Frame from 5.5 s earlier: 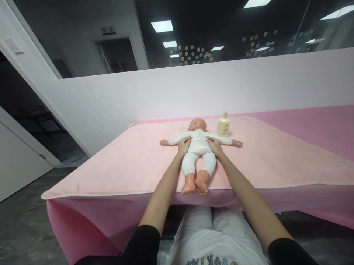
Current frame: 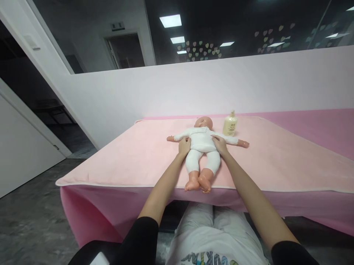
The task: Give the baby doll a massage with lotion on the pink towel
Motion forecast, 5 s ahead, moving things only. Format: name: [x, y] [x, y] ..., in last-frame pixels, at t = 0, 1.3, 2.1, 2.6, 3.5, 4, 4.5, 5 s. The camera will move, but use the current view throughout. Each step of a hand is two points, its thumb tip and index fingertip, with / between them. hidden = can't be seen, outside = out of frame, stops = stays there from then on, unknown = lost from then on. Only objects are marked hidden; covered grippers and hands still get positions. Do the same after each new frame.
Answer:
left hand: [190, 138]/[190, 137] [198, 137]/[200, 136] stops

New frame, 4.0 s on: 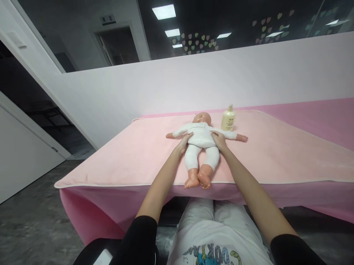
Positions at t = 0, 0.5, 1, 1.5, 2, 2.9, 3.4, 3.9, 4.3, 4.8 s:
left hand: [194, 132]/[197, 131] [194, 132]/[197, 132] [194, 132]/[198, 133] [195, 132]/[198, 133] [195, 133]/[198, 132] [195, 133]/[198, 132] [196, 133]/[196, 129] [196, 133]/[195, 128] [195, 131]/[197, 129] [196, 134]/[188, 130]
right hand: [212, 134]/[209, 131] [212, 134]/[209, 132] [212, 134]/[208, 131] [212, 134]/[209, 131] [212, 134]/[209, 131] [212, 134]/[209, 131] [212, 134]/[209, 131] [212, 134]/[209, 131] [206, 134]/[202, 130] [205, 132]/[204, 131]

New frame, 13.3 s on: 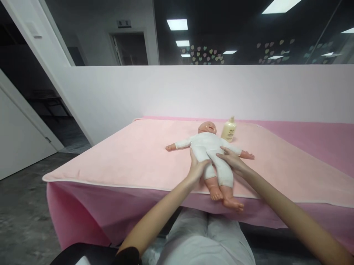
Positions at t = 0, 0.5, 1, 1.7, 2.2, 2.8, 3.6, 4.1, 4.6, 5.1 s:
right hand: [216, 153]/[217, 145] [215, 152]/[215, 147] [210, 137]/[212, 134] [213, 127]/[210, 129] [208, 120]/[204, 122] [205, 122]/[204, 120] [206, 121]/[205, 120] [205, 124]/[206, 120] [207, 126]/[207, 120] [205, 129]/[207, 121]

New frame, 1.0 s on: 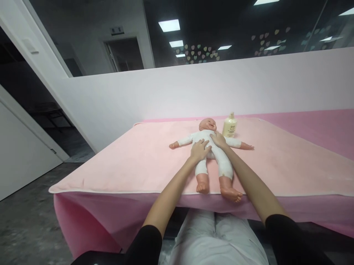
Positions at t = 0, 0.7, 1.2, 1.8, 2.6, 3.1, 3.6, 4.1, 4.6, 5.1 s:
left hand: [212, 146]/[210, 141] [202, 130]/[203, 131] [199, 118]/[200, 117] [201, 121]/[203, 118] [200, 120]/[203, 118] [204, 122]/[203, 117] [202, 122]/[203, 119] [204, 127]/[202, 118] [202, 124]/[200, 118] [202, 124]/[199, 119]
right hand: [211, 134]/[213, 132] [213, 124]/[210, 126] [207, 118]/[204, 120] [205, 120]/[203, 118] [206, 119]/[204, 118] [204, 122]/[206, 117] [207, 123]/[207, 118] stops

